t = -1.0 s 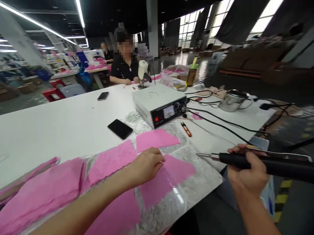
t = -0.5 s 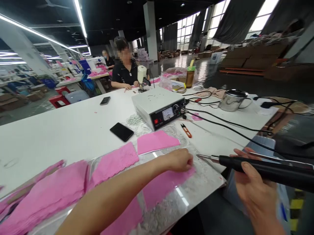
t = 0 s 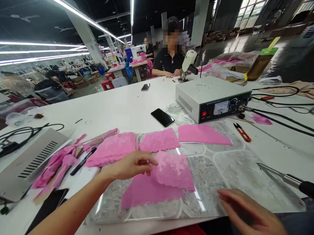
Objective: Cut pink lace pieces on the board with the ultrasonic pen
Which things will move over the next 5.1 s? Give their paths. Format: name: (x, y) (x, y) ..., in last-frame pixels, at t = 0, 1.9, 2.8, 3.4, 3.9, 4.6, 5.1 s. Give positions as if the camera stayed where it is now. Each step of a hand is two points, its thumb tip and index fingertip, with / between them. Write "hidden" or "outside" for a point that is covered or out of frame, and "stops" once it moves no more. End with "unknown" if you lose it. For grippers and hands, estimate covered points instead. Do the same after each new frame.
pink lace panel with lining: (173, 170) (112, 173) outside hidden (86, 152) (90, 157) (98, 152)
pink lace panel with lining: (145, 192) (159, 164) (136, 136) (143, 115) (144, 130) (129, 151) (127, 151)
left hand: (153, 167)/(158, 166) (113, 157)/(113, 160) (86, 115)/(81, 118) (88, 89)/(83, 92) (99, 123)/(97, 123) (94, 159)/(95, 161) (94, 158)/(94, 161)

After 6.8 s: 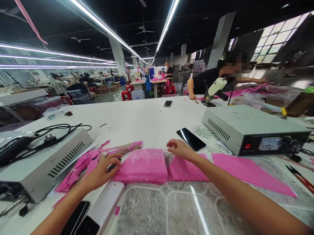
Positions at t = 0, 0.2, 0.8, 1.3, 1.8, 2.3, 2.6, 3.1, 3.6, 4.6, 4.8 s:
scalloped pink lace piece: (186, 169) (186, 169) (199, 170) (195, 168) (193, 168) (190, 167) (188, 167) (195, 165) (189, 199) (185, 224) (185, 224)
left hand: (121, 166)/(121, 170) (148, 173)/(148, 175) (175, 176)/(170, 175) (175, 177)/(171, 175) (179, 171)/(174, 172) (181, 172)/(175, 173) (178, 171)/(173, 173) (189, 171)/(188, 168) (162, 209)/(173, 204) (176, 182)/(171, 178) (173, 171)/(173, 172)
right hand: (165, 149)/(166, 149) (189, 166)/(190, 168) (205, 175)/(201, 176) (205, 175)/(201, 176) (204, 174)/(200, 175) (199, 180)/(198, 175) (197, 172)/(200, 178) (202, 170)/(201, 174) (223, 211)/(213, 216) (179, 175)/(180, 181) (184, 171)/(185, 178)

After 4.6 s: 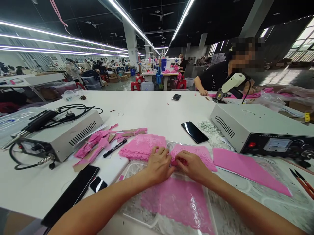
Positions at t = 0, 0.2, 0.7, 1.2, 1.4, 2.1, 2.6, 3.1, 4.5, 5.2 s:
scalloped pink lace piece: (195, 155) (194, 154) (190, 156) (222, 142) (256, 184) (270, 223) (278, 232) stops
plain pink lining piece: (246, 168) (246, 168) (246, 168) (246, 168) (246, 168) (246, 168) (237, 158) (236, 159) (257, 188) (265, 219)
left hand: (173, 165)/(169, 161) (171, 155)/(172, 156) (184, 150)/(181, 149) (205, 149)/(207, 149) (215, 176)/(222, 180) (243, 232)/(248, 232) (224, 160)/(222, 155) (223, 160)/(221, 157) (242, 190)/(245, 192) (249, 231)/outside
right hand: (177, 159)/(177, 163) (181, 156)/(181, 162) (186, 144)/(183, 145) (243, 130)/(240, 136) (291, 180)/(291, 192) outside (249, 167)/(242, 167) (248, 166)/(241, 168) (288, 197)/(272, 193) outside

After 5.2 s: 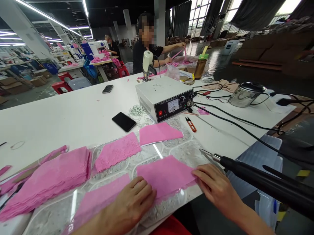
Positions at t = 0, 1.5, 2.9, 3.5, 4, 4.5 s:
plain pink lining piece: (166, 175) (157, 169) (165, 180) stops
plain pink lining piece: (159, 133) (159, 133) (112, 206) (108, 209) (106, 214) (107, 216)
left hand: (150, 200)/(158, 198) (190, 174)/(192, 182) (63, 234)/outside outside outside outside
right hand: (198, 175)/(190, 174) (203, 173)/(197, 168) (134, 192)/(130, 196) (131, 211)/(130, 221) (126, 215)/(127, 225) (128, 211)/(128, 214)

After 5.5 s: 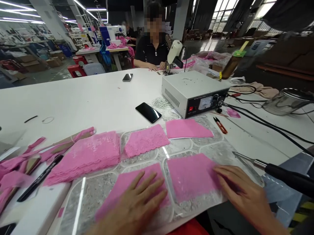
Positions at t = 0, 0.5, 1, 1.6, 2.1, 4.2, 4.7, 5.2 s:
black ultrasonic cutting pen: (290, 178) (290, 178) (290, 178) outside outside (290, 213) (262, 212) (256, 219)
left hand: (155, 205)/(168, 191) (174, 202)/(183, 186) (184, 201)/(191, 184) (219, 180)/(225, 175) (218, 179)/(231, 174) (187, 191)/(191, 173) (188, 195)/(193, 176) (188, 196)/(193, 176)
right hand: (219, 175)/(213, 170) (245, 179)/(232, 172) (254, 182)/(244, 174) (291, 175)/outside outside (280, 205)/(268, 191) (253, 204)/(244, 191) (242, 202)/(233, 193)

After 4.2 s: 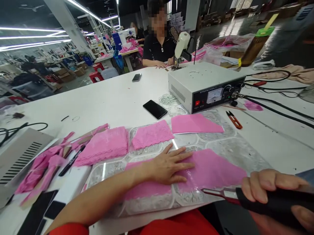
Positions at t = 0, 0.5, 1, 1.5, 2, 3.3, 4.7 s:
black ultrasonic cutting pen: (280, 204) (250, 196) (237, 195) (233, 195) (234, 199) (215, 192) (98, 209)
left hand: (188, 183)/(194, 167) (188, 187)/(195, 169) (189, 188)/(195, 170) (189, 187)/(195, 169) (188, 186)/(193, 168) (156, 206)/(163, 190) (104, 200)/(123, 192)
right hand: (286, 203)/(275, 189) (248, 197)/(241, 184) (230, 190)/(224, 183) (226, 193)/(221, 186) (228, 195)/(226, 189) (209, 188)/(205, 180) (117, 201)/(120, 185)

